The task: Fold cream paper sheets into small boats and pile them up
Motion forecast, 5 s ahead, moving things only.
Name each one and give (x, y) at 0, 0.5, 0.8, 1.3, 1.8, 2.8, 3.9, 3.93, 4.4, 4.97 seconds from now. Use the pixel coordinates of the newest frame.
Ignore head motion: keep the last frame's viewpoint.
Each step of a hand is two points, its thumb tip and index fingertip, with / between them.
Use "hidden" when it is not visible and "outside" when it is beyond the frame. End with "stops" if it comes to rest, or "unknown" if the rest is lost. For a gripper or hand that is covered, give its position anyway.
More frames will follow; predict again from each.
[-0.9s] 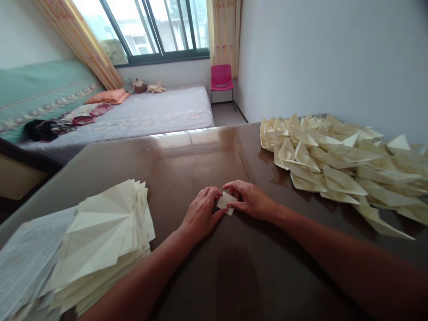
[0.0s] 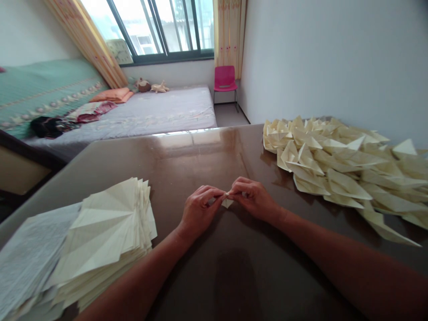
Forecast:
cream paper boat: (227, 201) (224, 191) (222, 181) (219, 188) (224, 190) (221, 189) (355, 106) (355, 106) hidden hidden
left hand: (224, 198)/(225, 197) (213, 188)/(214, 189) (207, 183)/(206, 184) (224, 199)/(216, 179) (220, 193)/(218, 188) (215, 199)/(217, 188) (211, 190)/(215, 184) (211, 191)/(215, 185) (211, 191)/(216, 189) (214, 194)/(220, 191)
right hand: (230, 196)/(233, 201) (233, 187)/(235, 188) (238, 178)/(239, 177) (235, 185)/(237, 184) (230, 195)/(232, 185) (234, 193)/(233, 190) (359, 114)/(351, 113) (359, 113)/(353, 112) (305, 117)/(308, 117) (248, 173)/(250, 175)

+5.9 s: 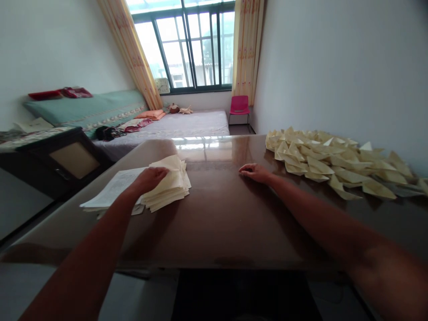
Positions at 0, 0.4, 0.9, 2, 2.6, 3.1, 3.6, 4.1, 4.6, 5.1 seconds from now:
creased cream paper sheet: (175, 173) (220, 175) (231, 176) (228, 178) (228, 178) (228, 178) (228, 177) stops
right hand: (242, 173)/(239, 171) (240, 184)/(233, 172) (240, 184)/(240, 184) (238, 176)/(234, 175) (238, 175)/(235, 173) (238, 176)/(236, 173) (239, 175)/(237, 173) (242, 190)/(239, 193) (244, 182)/(244, 184) (238, 179)/(237, 180)

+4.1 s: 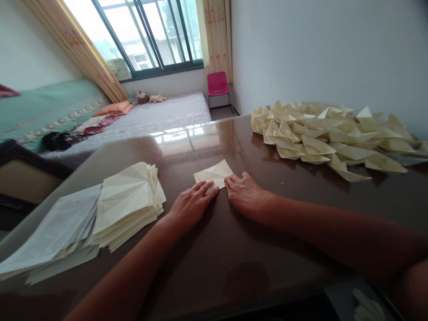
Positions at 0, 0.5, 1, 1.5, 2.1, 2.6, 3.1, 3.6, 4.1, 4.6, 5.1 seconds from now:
creased cream paper sheet: (215, 176) (213, 176) (211, 176) (216, 186) (214, 180) stops
left hand: (206, 199)/(218, 190) (207, 194)/(207, 190) (204, 188)/(207, 185) (210, 200)/(216, 197) (200, 205)/(209, 198) (199, 206)/(206, 198) (215, 216)/(215, 190) (215, 214)/(215, 189) (215, 211)/(216, 189) (209, 208)/(212, 193) (207, 196)/(206, 192)
right hand: (231, 195)/(229, 197) (232, 183)/(232, 185) (223, 182)/(223, 183) (234, 193)/(225, 195) (220, 175)/(227, 176) (220, 177)/(223, 176) (220, 176)/(224, 176) (221, 176)/(219, 167) (222, 197)/(217, 189) (232, 194)/(232, 194) (228, 181)/(226, 179)

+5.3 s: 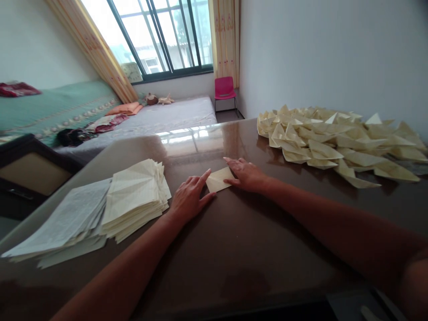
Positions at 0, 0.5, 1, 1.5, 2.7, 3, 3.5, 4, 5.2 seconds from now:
left hand: (214, 193)/(211, 171) (210, 186)/(208, 164) (205, 180)/(207, 168) (219, 198)/(225, 186) (213, 193)/(216, 191) (216, 194)/(216, 182) (212, 191)/(213, 189) (214, 199)/(221, 195) (212, 200)/(219, 197)
right hand: (225, 180)/(224, 159) (224, 167)/(222, 152) (226, 168)/(228, 167) (222, 191)/(211, 177) (227, 181)/(220, 170) (227, 202)/(219, 183) (229, 196)/(214, 184) (231, 187)/(231, 192) (224, 180)/(231, 180)

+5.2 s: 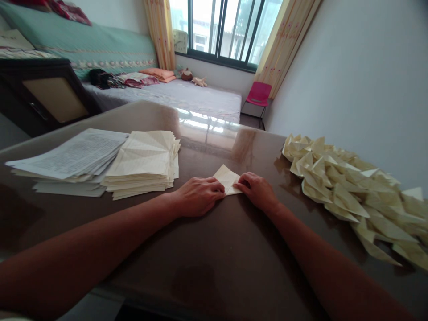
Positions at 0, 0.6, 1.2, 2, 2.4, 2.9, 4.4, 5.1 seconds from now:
left hand: (218, 199)/(225, 199) (227, 204)/(235, 196) (227, 204)/(234, 196) (227, 203)/(235, 196) (216, 194)/(225, 184) (210, 193)/(217, 183) (220, 185)/(216, 189) (220, 184)/(219, 180)
right hand: (235, 184)/(241, 187) (235, 183)/(241, 186) (243, 191)/(244, 192) (247, 198)/(244, 199) (239, 193)/(232, 190) (238, 186)/(229, 186) (233, 192)/(232, 192) (229, 188)/(234, 192)

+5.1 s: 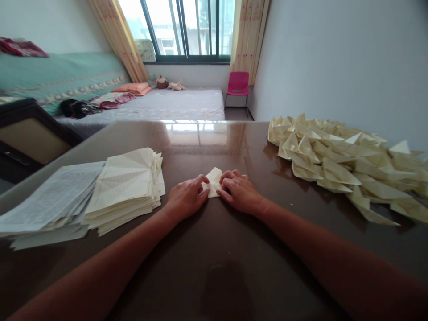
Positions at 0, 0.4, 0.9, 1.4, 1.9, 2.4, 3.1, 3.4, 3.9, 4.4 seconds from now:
creased cream paper sheet: (214, 182) (214, 181) (217, 182) (216, 182) (215, 181) (212, 181) (216, 194) (219, 196) stops
left hand: (209, 190)/(208, 185) (208, 189)/(209, 183) (212, 197)/(220, 191) (209, 201)/(220, 191) (213, 213)/(222, 192) (199, 197)/(207, 191) (205, 206)/(213, 190) (208, 208)/(214, 199) (212, 215)/(216, 201) (211, 209)/(213, 202)
right hand: (218, 192)/(225, 193) (218, 191)/(225, 192) (230, 182)/(224, 186) (229, 204)/(222, 197) (228, 204)/(225, 201) (223, 196)/(221, 194) (227, 187)/(216, 189) (229, 190)/(214, 190) (230, 208)/(216, 195) (226, 210)/(215, 192)

